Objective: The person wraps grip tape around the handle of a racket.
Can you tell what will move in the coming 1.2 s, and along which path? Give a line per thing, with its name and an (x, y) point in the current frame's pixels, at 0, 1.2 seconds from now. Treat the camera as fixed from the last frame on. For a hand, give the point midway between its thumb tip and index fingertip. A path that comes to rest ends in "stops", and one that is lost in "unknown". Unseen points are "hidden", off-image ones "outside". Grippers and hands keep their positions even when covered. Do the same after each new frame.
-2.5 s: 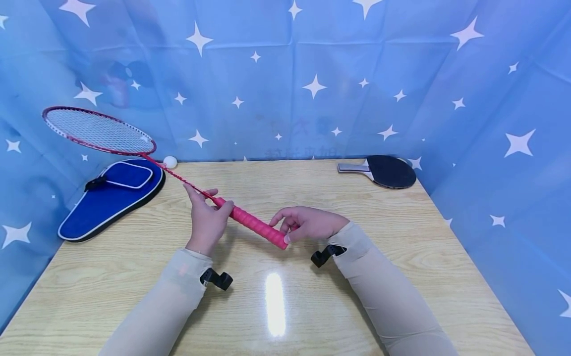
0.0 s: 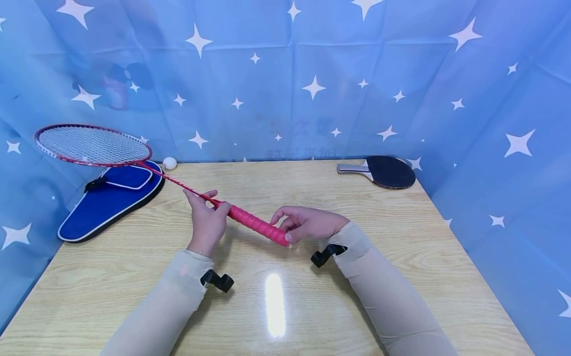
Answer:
right hand: (285, 234) (274, 222)

